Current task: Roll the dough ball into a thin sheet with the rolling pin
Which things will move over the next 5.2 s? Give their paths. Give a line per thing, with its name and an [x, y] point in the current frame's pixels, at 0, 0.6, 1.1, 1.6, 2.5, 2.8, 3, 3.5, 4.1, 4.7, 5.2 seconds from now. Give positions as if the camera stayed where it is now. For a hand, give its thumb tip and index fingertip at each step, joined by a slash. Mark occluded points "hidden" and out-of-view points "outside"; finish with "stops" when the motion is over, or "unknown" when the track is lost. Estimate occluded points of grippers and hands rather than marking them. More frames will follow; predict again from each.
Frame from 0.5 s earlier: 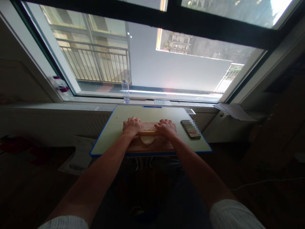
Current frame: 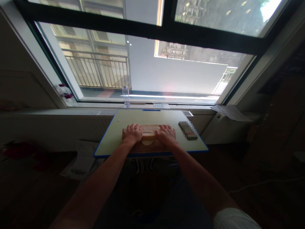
left hand: [140, 129]/[140, 128] [140, 135]/[140, 133] [142, 132]/[141, 130] [143, 127]/[142, 126] [142, 119]/[140, 120] [142, 120]/[140, 120] [142, 120]/[140, 121] [142, 122]/[140, 123] [142, 125]/[140, 126] [142, 129]/[141, 127] [141, 133]/[141, 132]
right hand: [157, 130]/[159, 126] [157, 136]/[160, 132] [156, 133]/[158, 129] [155, 129]/[157, 125] [155, 123]/[160, 121] [155, 122]/[160, 120] [155, 123]/[160, 121] [156, 123]/[159, 122] [156, 126]/[159, 124] [157, 130]/[159, 126] [157, 135]/[160, 132]

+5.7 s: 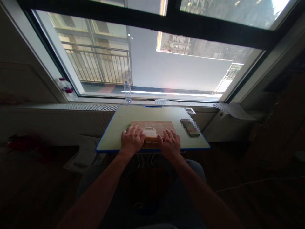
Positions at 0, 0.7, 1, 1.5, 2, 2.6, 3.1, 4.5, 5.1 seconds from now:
wooden rolling pin: [151, 139] [151, 135] [150, 133] [150, 132] [150, 131] [150, 128] [150, 126] [151, 130] [150, 132]
left hand: [142, 133]/[142, 130] [143, 127]/[144, 125] [144, 125]/[143, 123] [145, 123]/[144, 121] [144, 121]/[142, 121] [142, 117]/[140, 118] [142, 115]/[141, 116] [143, 120]/[142, 119] [142, 123]/[141, 122]
right hand: [159, 135]/[163, 130] [158, 129]/[161, 124] [159, 127]/[161, 122] [158, 125]/[161, 121] [157, 124]/[160, 123] [158, 119]/[161, 120] [158, 118]/[161, 119] [158, 122]/[161, 122] [158, 125]/[161, 121]

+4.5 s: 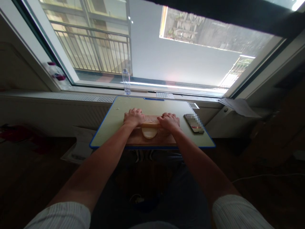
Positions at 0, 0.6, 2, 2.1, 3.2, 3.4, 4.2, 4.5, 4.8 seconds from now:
wooden rolling pin: [151, 125] [150, 127] [152, 135] [152, 136] [151, 133] [151, 131] [151, 127] stops
left hand: [143, 114]/[142, 113] [142, 117]/[141, 116] [142, 129]/[141, 124] [142, 130]/[140, 124] [142, 125]/[144, 122] [143, 123]/[143, 120] [144, 118]/[144, 116] stops
right hand: [159, 117]/[162, 117] [160, 120]/[163, 116] [161, 134]/[165, 126] [162, 135]/[165, 127] [162, 129]/[164, 126] [161, 126]/[164, 125] [161, 121]/[163, 117] [160, 120]/[163, 116] [159, 119]/[161, 118]

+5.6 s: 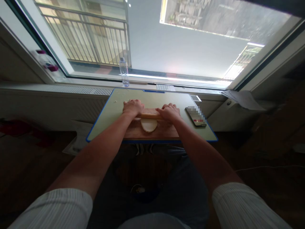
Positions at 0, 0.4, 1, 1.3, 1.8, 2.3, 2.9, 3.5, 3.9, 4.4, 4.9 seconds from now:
wooden rolling pin: [150, 116] [150, 116] [150, 118] [150, 120] [151, 123] [151, 123] [151, 120] [151, 117] [151, 115] [150, 116] [150, 119]
left hand: [143, 105]/[140, 107] [142, 103]/[140, 105] [143, 107]/[141, 107] [142, 110]/[142, 108] [142, 114]/[141, 113] [143, 113]/[142, 111] [145, 110]/[143, 109] [145, 106]/[142, 105] [142, 105]/[140, 103] [142, 105]/[140, 105] [142, 108]/[141, 108]
right hand: [157, 108]/[162, 109] [157, 108]/[163, 108] [157, 110]/[163, 106] [158, 113]/[162, 110] [159, 117]/[164, 114] [160, 117]/[162, 116] [160, 113]/[162, 111] [157, 108]/[163, 107] [159, 103]/[164, 106] [159, 107]/[164, 106] [161, 110]/[164, 108]

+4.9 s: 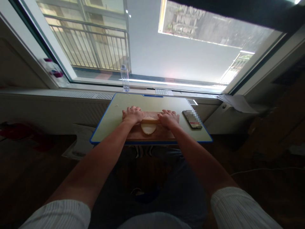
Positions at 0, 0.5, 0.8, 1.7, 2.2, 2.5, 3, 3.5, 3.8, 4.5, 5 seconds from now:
left hand: [142, 111]/[141, 111] [141, 116]/[141, 115] [141, 119]/[141, 117] [142, 114]/[142, 112] [143, 113]/[142, 110] [143, 111]/[141, 109] [141, 107]/[139, 106] [141, 107]/[139, 107] [141, 110]/[140, 109] [141, 118]/[141, 116] [140, 119]/[140, 115]
right hand: [159, 113]/[162, 111] [161, 119]/[162, 118] [161, 121]/[163, 118] [162, 115]/[162, 112] [161, 113]/[161, 110] [159, 113]/[161, 109] [158, 110]/[162, 106] [158, 110]/[162, 108] [159, 112]/[162, 109] [160, 119]/[161, 116] [159, 120]/[159, 116]

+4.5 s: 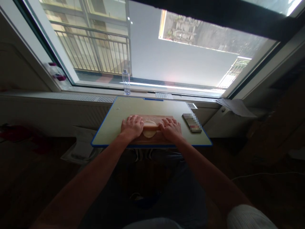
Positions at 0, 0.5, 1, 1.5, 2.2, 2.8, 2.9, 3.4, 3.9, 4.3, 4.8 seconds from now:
wooden rolling pin: [151, 128] [150, 129] [150, 128] [150, 126] [150, 125] [150, 122] [150, 122] [150, 122] stops
left hand: [142, 121]/[142, 119] [141, 122]/[141, 118] [142, 120]/[142, 116] [142, 118]/[142, 115] [142, 116]/[142, 113] [141, 111]/[140, 110] [141, 111]/[140, 110] [141, 111]/[140, 111] [141, 112]/[140, 112] [141, 113]/[141, 114] [142, 115]/[141, 115]
right hand: [160, 123]/[161, 120] [159, 123]/[159, 119] [159, 121]/[159, 117] [160, 119]/[159, 115] [159, 116]/[160, 113] [158, 113]/[161, 111] [158, 112]/[161, 110] [159, 112]/[161, 110] [158, 114]/[162, 111] [158, 115]/[162, 113] [158, 116]/[161, 114]

